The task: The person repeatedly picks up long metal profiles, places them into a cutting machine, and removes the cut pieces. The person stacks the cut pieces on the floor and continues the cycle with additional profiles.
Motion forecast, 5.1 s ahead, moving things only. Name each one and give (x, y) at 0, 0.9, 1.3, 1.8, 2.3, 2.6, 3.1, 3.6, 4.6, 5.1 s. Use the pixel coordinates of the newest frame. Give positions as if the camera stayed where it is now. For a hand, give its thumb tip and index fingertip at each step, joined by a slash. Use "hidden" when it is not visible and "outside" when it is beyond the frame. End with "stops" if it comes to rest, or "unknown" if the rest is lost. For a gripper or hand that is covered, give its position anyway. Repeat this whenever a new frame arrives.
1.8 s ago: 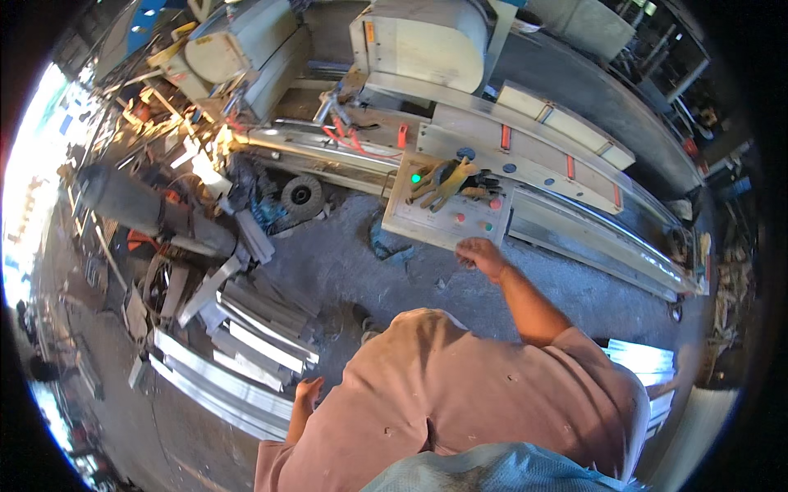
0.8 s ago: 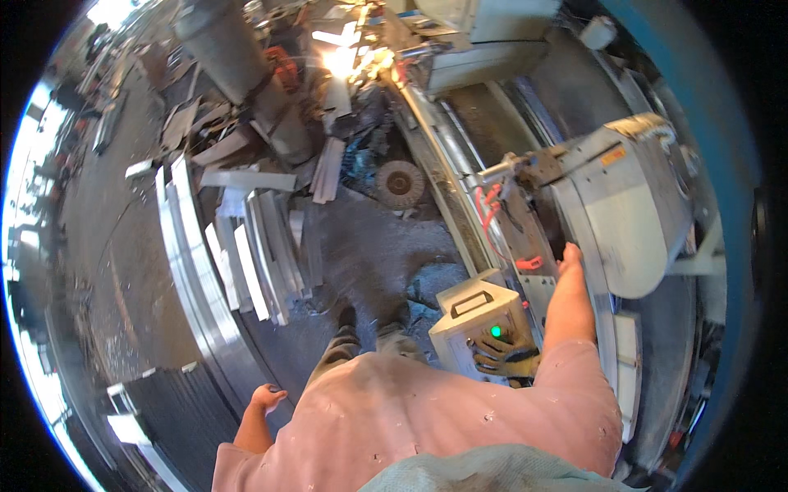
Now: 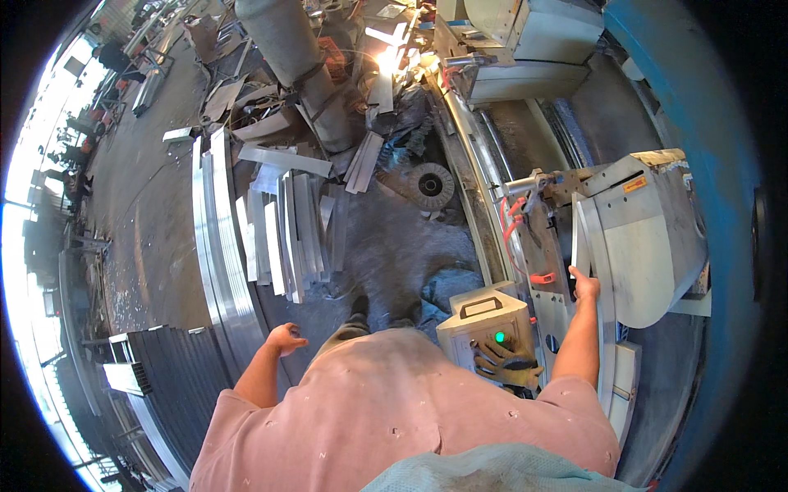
short aluminium offcut: (579, 241) (420, 150) hidden hidden hidden hidden hidden hidden hidden hidden
wide flat aluminium profile: (607, 314) (607, 314) (607, 314) (607, 314) (589, 315) (590, 305) (522, 262) (449, 259) (381, 268) (395, 284)
left hand: (307, 344)/(296, 328) (292, 346)/(284, 338) (277, 337)/(273, 329) (282, 307)/(276, 301) (301, 336)/(292, 322) (301, 333)/(289, 320) (455, 266)/(460, 235) (384, 244)/(396, 235) (259, 224)/(286, 193) (256, 225)/(275, 196)
right hand: (570, 267)/(580, 273) (464, 174)/(449, 191) (412, 235)/(421, 246) (571, 312)/(567, 322) (584, 328)/(601, 315) (583, 320)/(603, 303) (541, 311)/(525, 296) (520, 354)/(504, 353) (456, 371)/(475, 324) (439, 350)/(456, 312)

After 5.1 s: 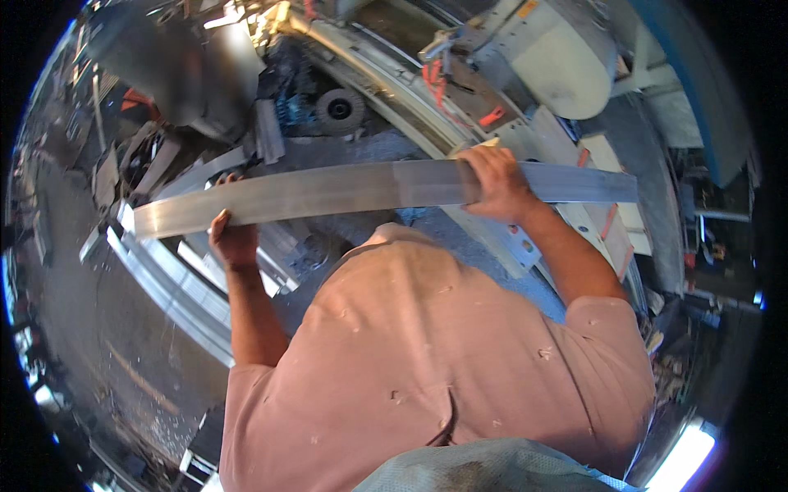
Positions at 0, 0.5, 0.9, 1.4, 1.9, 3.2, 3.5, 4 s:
wide flat aluminium profile: (382, 186) (377, 185) (308, 202) (281, 231) (248, 250) (304, 242) (270, 251) (213, 315)
left hand: (223, 219)/(223, 181) (275, 208)/(287, 189) (222, 230)/(230, 204) (217, 254)/(227, 204) (200, 262)/(209, 212) (205, 219)/(223, 191) (236, 228)/(242, 196) (183, 269)/(179, 242)
right hand: (468, 202)/(462, 157) (420, 201)/(410, 156) (478, 182)/(486, 166) (476, 183)/(482, 176) (476, 204)/(473, 164) (522, 259)/(525, 206) (436, 258)/(427, 200) (390, 322)/(355, 238)

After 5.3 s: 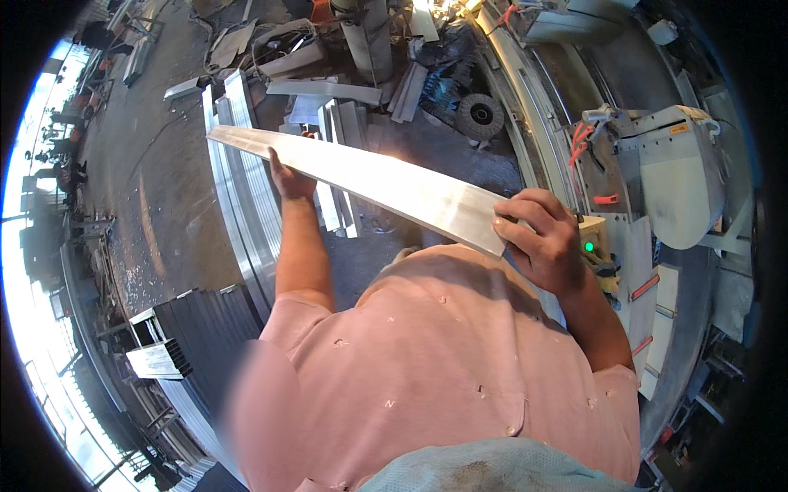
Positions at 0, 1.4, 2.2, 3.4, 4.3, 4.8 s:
wide flat aluminium profile: (363, 175) (350, 166) (350, 167) (355, 169) (358, 166) (358, 163)
left hand: (269, 149)/(299, 132) (314, 160)/(316, 139) (321, 162)/(324, 139) (320, 161)/(328, 137) stops
right hand: (508, 233)/(504, 225) (524, 230)/(529, 187) (525, 246)/(536, 202) (526, 262)/(539, 216) stops

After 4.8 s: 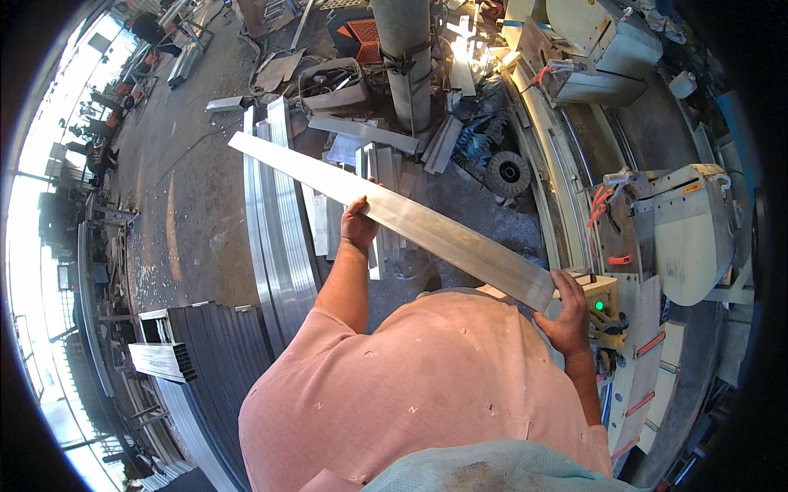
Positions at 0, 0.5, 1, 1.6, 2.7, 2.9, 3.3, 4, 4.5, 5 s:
wide flat aluminium profile: (396, 212) (399, 215) (397, 216) (383, 206) (364, 21) (467, 25) (547, 101) (511, 261) (519, 247) (598, 178)
left hand: (362, 199)/(372, 181) (356, 196)/(367, 178) (355, 200)/(365, 178) (357, 198)/(363, 177) (371, 223)/(368, 211) (382, 232)/(383, 216) (378, 240)/(380, 224) (431, 200)/(421, 188) (522, 197)/(510, 174) (465, 223)/(464, 206)
right hand: (540, 312)/(556, 271) (539, 314)/(558, 268) (539, 313)/(562, 268) (539, 308)/(558, 269) (566, 126)/(565, 77) unknown

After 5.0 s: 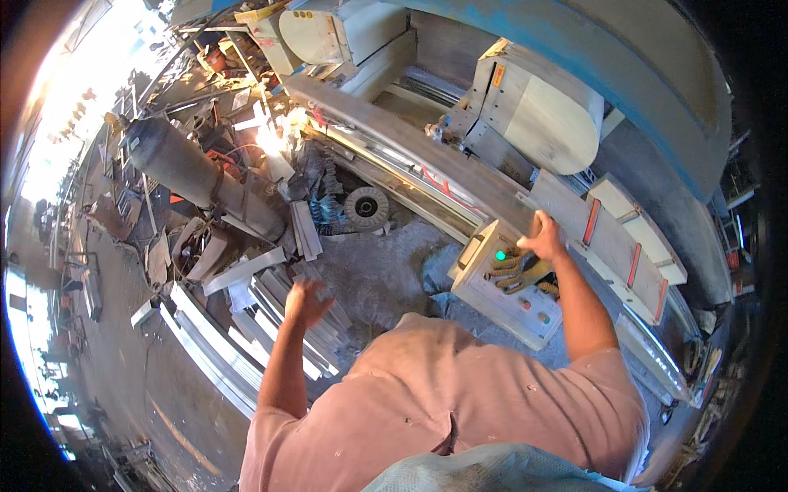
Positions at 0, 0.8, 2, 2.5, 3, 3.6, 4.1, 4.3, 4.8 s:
wide flat aluminium profile: (425, 150) (459, 117) (497, 114) (497, 114) (497, 114) (497, 114) hidden hidden hidden
left hand: (332, 301)/(323, 289) (364, 416)/(353, 417) (329, 356)/(323, 352) (361, 329)/(356, 325) (458, 374)/(454, 368) (515, 409)/(514, 400) (569, 460)/(569, 453) (575, 463)/(575, 455) (559, 456)/(557, 451)
right hand: (520, 242)/(535, 212) (524, 169)/(539, 151) (556, 338)/(563, 344) (441, 474)/(433, 483) (437, 491)/(425, 491) outside outside outside outside

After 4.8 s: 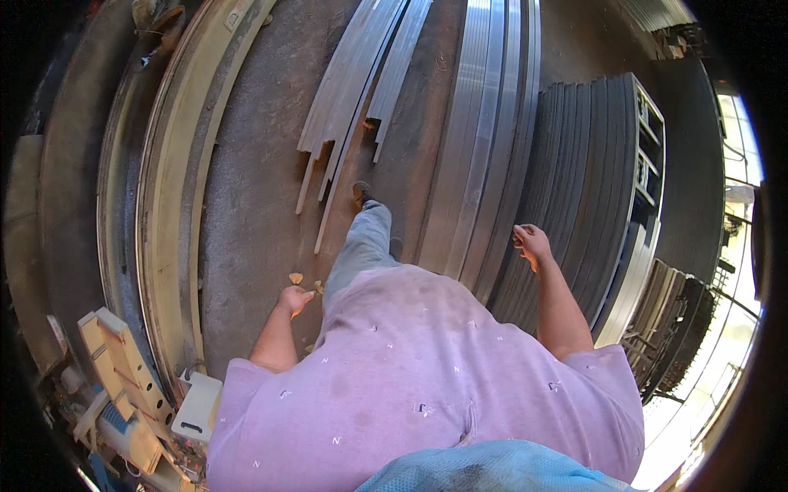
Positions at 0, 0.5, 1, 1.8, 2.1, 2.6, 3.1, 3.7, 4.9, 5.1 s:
long rectangular aluminium profile: (337, 68) (337, 68) (337, 68) (337, 70) (339, 64) (343, 35) (368, 14) (338, 65) (194, 246) (177, 345)
left hand: (312, 293)/(306, 296) (347, 174)/(342, 176) (327, 163)/(330, 170) (302, 157)/(305, 160) (301, 158)/(304, 161) (310, 140)/(314, 141) (326, 80)/(318, 87) (304, 188)/(282, 173) (396, 380)/(382, 395) (382, 381)/(365, 406)
right hand: (513, 227)/(514, 233) (446, 155)/(454, 152) (430, 135)/(430, 125) (415, 123)/(417, 110) (413, 127)/(417, 114) (371, 92)/(376, 106) (358, 47)/(348, 57) (341, 67)/(327, 85) (64, 153)/(66, 177) (78, 341)/(86, 347)

